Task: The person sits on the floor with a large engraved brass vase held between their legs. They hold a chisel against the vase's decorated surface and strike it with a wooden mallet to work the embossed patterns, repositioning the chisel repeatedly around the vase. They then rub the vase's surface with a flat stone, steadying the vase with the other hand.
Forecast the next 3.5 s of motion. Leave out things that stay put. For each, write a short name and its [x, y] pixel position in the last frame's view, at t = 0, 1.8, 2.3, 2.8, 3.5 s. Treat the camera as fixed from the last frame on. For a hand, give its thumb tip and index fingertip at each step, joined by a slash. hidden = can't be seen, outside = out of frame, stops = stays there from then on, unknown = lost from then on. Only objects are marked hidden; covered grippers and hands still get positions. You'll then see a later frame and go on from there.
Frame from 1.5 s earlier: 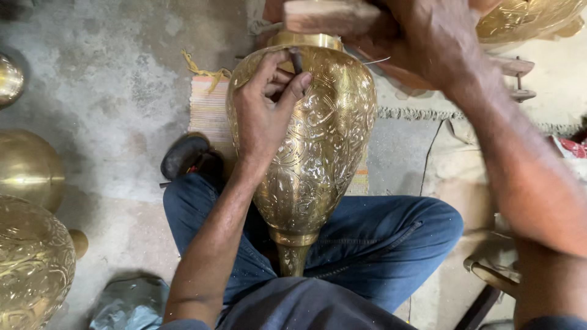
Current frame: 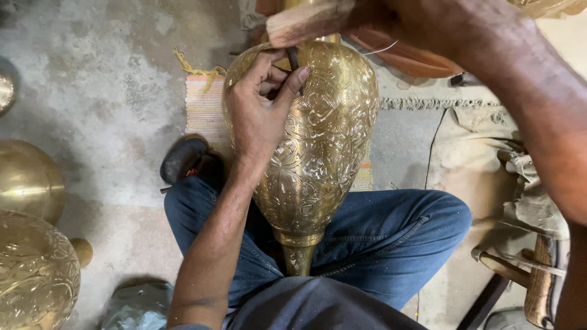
small dark metal chisel: [295, 67] [298, 67] [298, 67] [297, 71] [209, 101]
wooden block mallet: hidden hidden hidden [389, 21] [388, 111]
left hand: [303, 72]/[290, 52] [302, 78]/[289, 59] [302, 79]/[290, 58] [301, 80]/[292, 58] [214, 77]/[217, 76]

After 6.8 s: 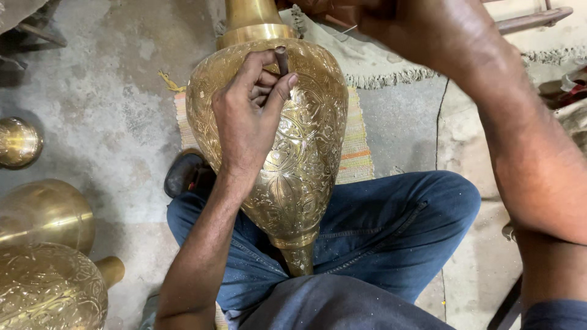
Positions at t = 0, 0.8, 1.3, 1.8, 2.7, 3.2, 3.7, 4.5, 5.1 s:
wooden block mallet: [376, 9] [363, 20] [382, 17] [400, 25] [362, 29] [362, 31] [361, 33] [362, 41] [394, 26]
right hand: [372, 12]/[384, 14] [373, 30]/[387, 12] [370, 12]/[378, 14] [361, 16]/[360, 15] [373, 31]/[374, 26] unknown

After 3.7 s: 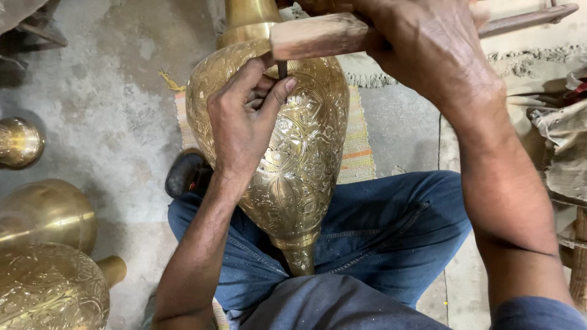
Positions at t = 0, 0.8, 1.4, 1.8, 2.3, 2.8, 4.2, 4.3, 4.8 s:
wooden block mallet: [362, 31] [363, 39] [397, 24] [362, 43] [361, 47] [361, 53] [359, 47] [384, 27] [397, 28]
left hand: [289, 83]/[278, 59] [291, 87]/[281, 63] [292, 87]/[282, 62] [294, 88]/[284, 63] [295, 91]/[288, 63] [297, 91]/[290, 61] [286, 92]/[279, 68] stops
right hand: [370, 19]/[369, 16] [375, 29]/[373, 25] [368, 39]/[371, 31] [367, 46]/[366, 29] [366, 46]/[372, 39] [365, 50]/[375, 42] [362, 35]/[361, 32] [362, 40]/[376, 23] [367, 44]/[373, 36]

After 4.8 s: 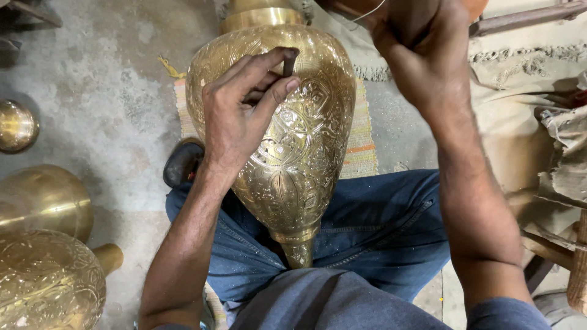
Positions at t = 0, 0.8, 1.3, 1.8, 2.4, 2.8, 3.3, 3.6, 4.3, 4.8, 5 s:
wooden block mallet: [411, 18] [401, 27] [406, 29] [414, 32] [369, 57] [410, 37] [366, 64] [375, 48] [350, 43] [382, 35] [387, 28]
left hand: [293, 85]/[284, 55] [292, 86]/[285, 66] [292, 86]/[287, 61] [293, 88]/[290, 58] [291, 91]/[289, 65] [294, 90]/[293, 59] [292, 93]/[291, 65] [292, 94]/[294, 67] [288, 85]/[283, 62] [299, 91]/[291, 62] [301, 90]/[295, 62]
right hand: [378, 35]/[385, 26] [370, 45]/[385, 35] [381, 41]/[378, 37] [385, 48]/[386, 30] [369, 56]/[384, 40] [372, 64]/[389, 50] [365, 64]/[383, 48] [366, 70]/[387, 54] [350, 63]/[368, 38] [376, 50]/[384, 13] [396, 43]/[404, 18]

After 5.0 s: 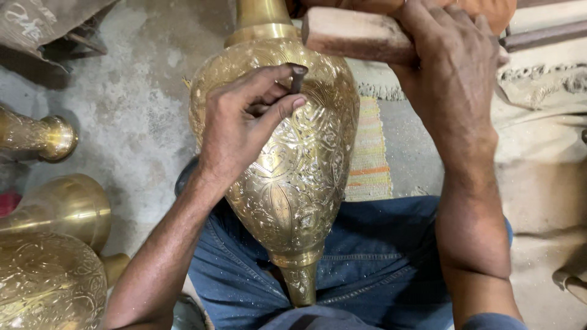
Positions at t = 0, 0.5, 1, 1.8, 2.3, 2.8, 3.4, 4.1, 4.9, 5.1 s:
wooden block mallet: [390, 40] [388, 26] [399, 25] [381, 34] [393, 32] [384, 29] [369, 70] [423, 41] [382, 39] [393, 40]
left hand: [299, 103]/[293, 75] [300, 106]/[295, 83] [300, 112]/[292, 90] [300, 112]/[293, 93] [299, 110]/[293, 88] [298, 112]/[293, 92] [299, 110]/[294, 92] [298, 110]/[295, 85] [299, 112]/[297, 91] [300, 111]/[299, 85]
right hand: [401, 55]/[406, 29] [386, 57]/[395, 33] [364, 48]/[388, 21] [372, 60]/[384, 42] [369, 64]/[389, 54] [364, 65]/[380, 44] [367, 70]/[378, 48] [376, 56]/[381, 54] [359, 64]/[373, 56] [362, 62]/[373, 56]

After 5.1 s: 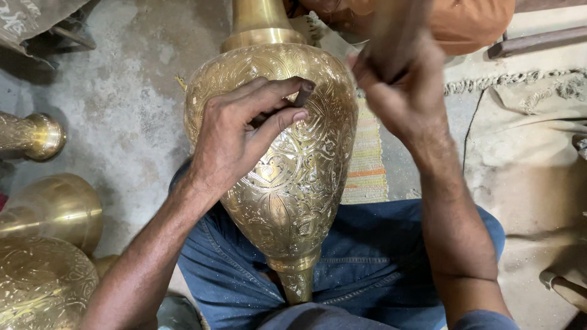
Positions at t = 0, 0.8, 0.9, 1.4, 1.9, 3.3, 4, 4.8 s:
wooden block mallet: [394, 46] [362, 66] [404, 39] [381, 45] [372, 70] [396, 56] [413, 43] [382, 37]
left hand: [300, 117]/[299, 91] [301, 119]/[300, 93] [302, 119]/[303, 90] [301, 121]/[305, 91] [302, 121]/[307, 87] [300, 124]/[312, 93] [303, 123]/[316, 90] [293, 114]/[295, 91]
right hand: [363, 67]/[373, 62] [354, 70]/[370, 61] [359, 64]/[371, 56] [360, 53]/[371, 56] [363, 52]/[376, 42] [363, 47]/[378, 27] [362, 45]/[377, 32] [372, 55]/[393, 29]

